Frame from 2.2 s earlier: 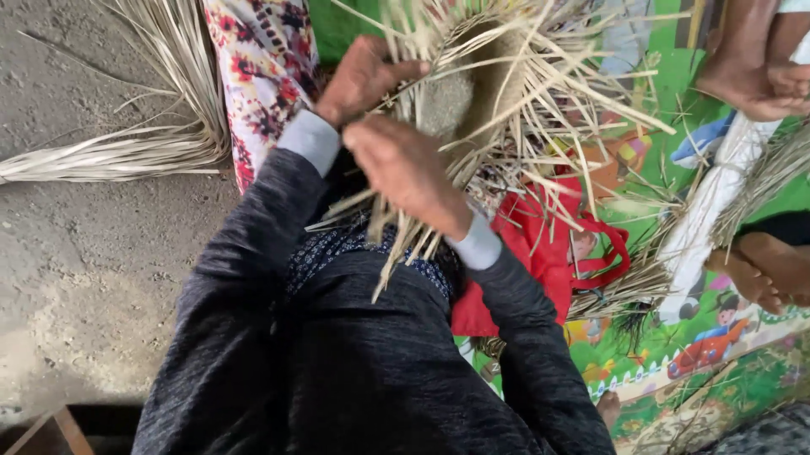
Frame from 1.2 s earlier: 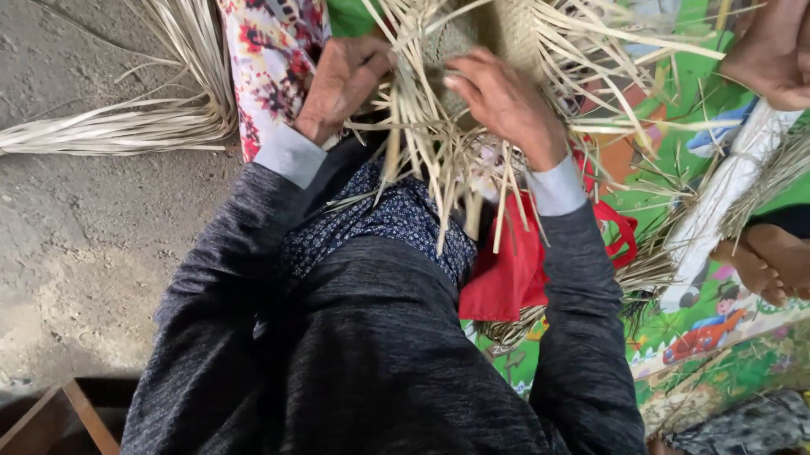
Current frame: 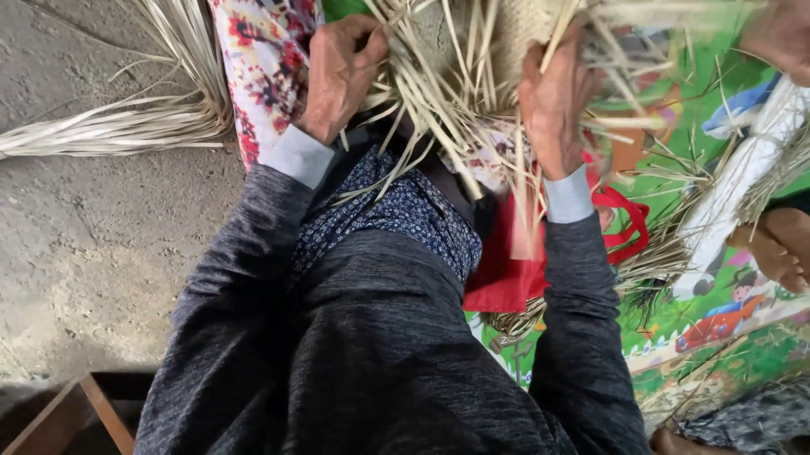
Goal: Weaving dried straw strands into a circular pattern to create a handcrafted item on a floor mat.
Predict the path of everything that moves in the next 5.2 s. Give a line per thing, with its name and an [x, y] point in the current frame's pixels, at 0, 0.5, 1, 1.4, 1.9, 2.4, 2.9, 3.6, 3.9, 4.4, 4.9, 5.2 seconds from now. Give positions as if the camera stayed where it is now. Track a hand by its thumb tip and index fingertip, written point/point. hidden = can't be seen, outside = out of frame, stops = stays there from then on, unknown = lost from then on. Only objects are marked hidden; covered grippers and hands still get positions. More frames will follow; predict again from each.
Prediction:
left hand: [382, 37]/[388, 40] [388, 48]/[396, 43] [389, 41]/[397, 44] [390, 54]/[393, 61] [390, 44]/[396, 39] [390, 52]/[405, 39] [403, 56]/[406, 59] [380, 72]/[369, 59] [386, 60]/[391, 73] [394, 38]/[397, 54] [397, 38]/[398, 48] [395, 35]/[396, 16]
right hand: [535, 47]/[564, 23] [383, 86]/[365, 78] [442, 60]/[407, 31] unknown

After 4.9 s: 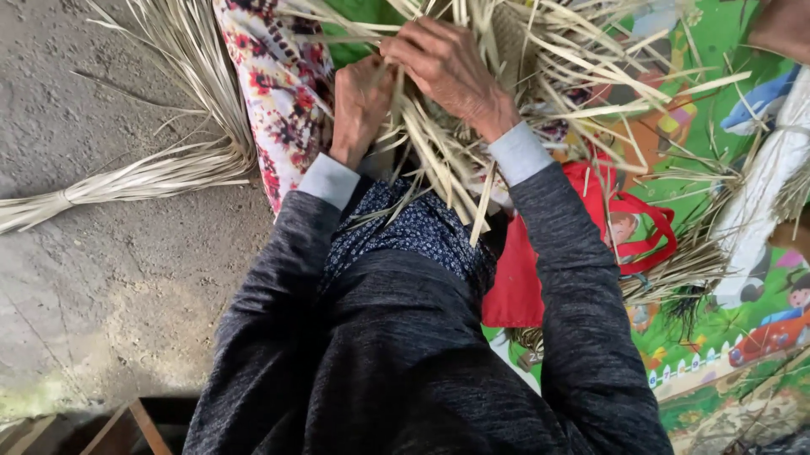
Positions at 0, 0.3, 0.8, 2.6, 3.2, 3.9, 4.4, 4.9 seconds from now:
partly woven straw basket: [471, 66] [465, 64] [464, 68] [466, 73] [469, 70] [475, 76] [470, 80] [469, 83]
left hand: [393, 71]/[396, 79] [390, 68]/[390, 52] [387, 68]/[391, 58] [396, 69]/[401, 71] [396, 63]/[394, 81] [406, 66]/[399, 62] [409, 79]/[405, 64] [404, 69]/[399, 76]
right hand: [395, 49]/[389, 47] [395, 54]/[385, 46] [395, 54]/[397, 48] [398, 48]/[400, 49] [412, 78]/[422, 86] [429, 58]/[428, 51] [433, 53]/[427, 41] [445, 52]/[450, 20]

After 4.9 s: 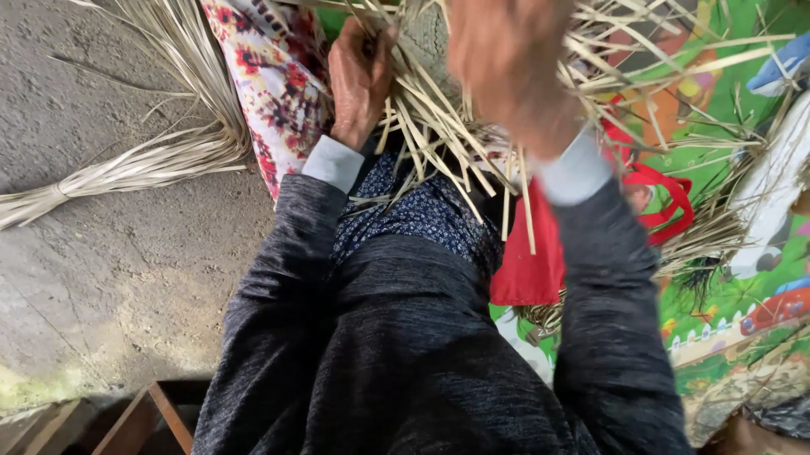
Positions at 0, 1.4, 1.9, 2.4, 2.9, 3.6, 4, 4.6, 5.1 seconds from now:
left hand: [395, 31]/[389, 39] [374, 30]/[374, 29] [387, 25]/[379, 11] [392, 36]/[377, 19] [386, 30]/[386, 20] [381, 21]/[371, 9] [397, 7]/[388, 18] outside outside
right hand: [434, 10]/outside [570, 21]/[604, 23] [499, 60]/[573, 8] [505, 36]/outside [468, 63]/[511, 5] [461, 104]/[490, 44] [732, 101]/[771, 107] [400, 108]/[410, 49] [413, 103]/[413, 46]

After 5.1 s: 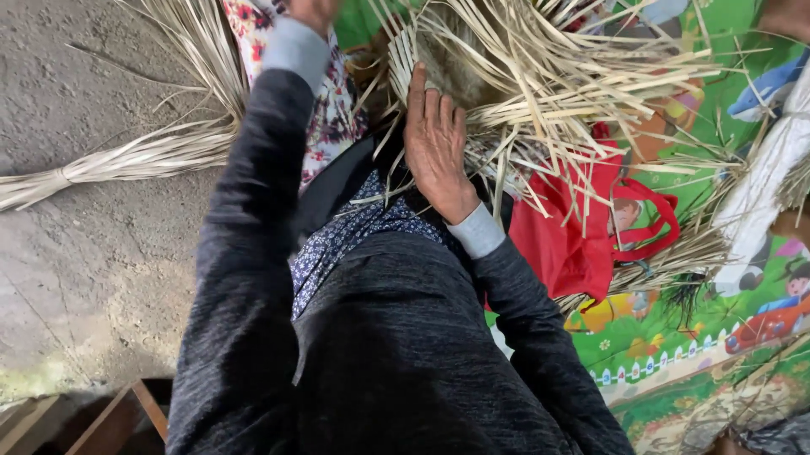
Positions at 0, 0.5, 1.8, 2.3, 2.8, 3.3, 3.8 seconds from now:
partly woven straw basket: [462, 61] [455, 47] [439, 49] [446, 46] [447, 40] stops
single dried straw strand: hidden hidden hidden hidden hidden [174, 47] [142, 39]
left hand: [344, 3]/outside [240, 57]/[233, 43] [179, 75]/[189, 80] [219, 30]/[214, 40] [205, 37]/[190, 10] [216, 39]/[220, 48] [232, 21]/[234, 26]
right hand: [419, 118]/[422, 64] [391, 117]/[436, 60] [444, 170]/[436, 151] [440, 170]/[432, 153] [434, 169]/[425, 153] [438, 169]/[431, 154] [443, 169]/[439, 152]

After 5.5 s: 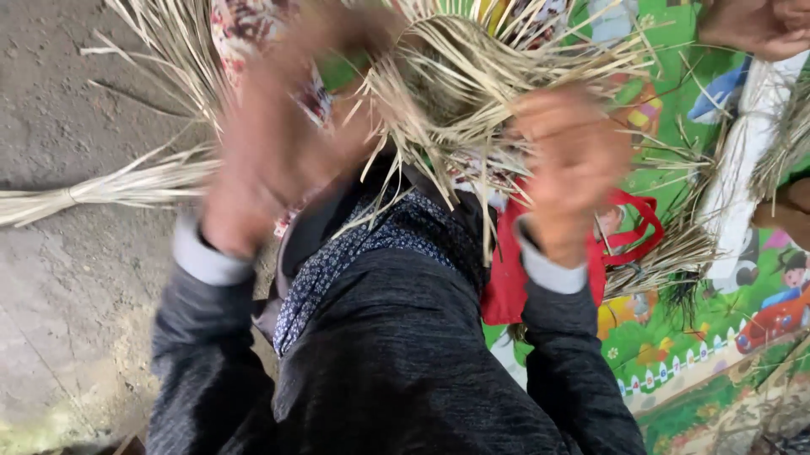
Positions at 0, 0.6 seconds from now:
left hand: [449, 162]/[443, 90] [411, 154]/[451, 143]
right hand: [554, 136]/[536, 147] [453, 169]/[439, 179]

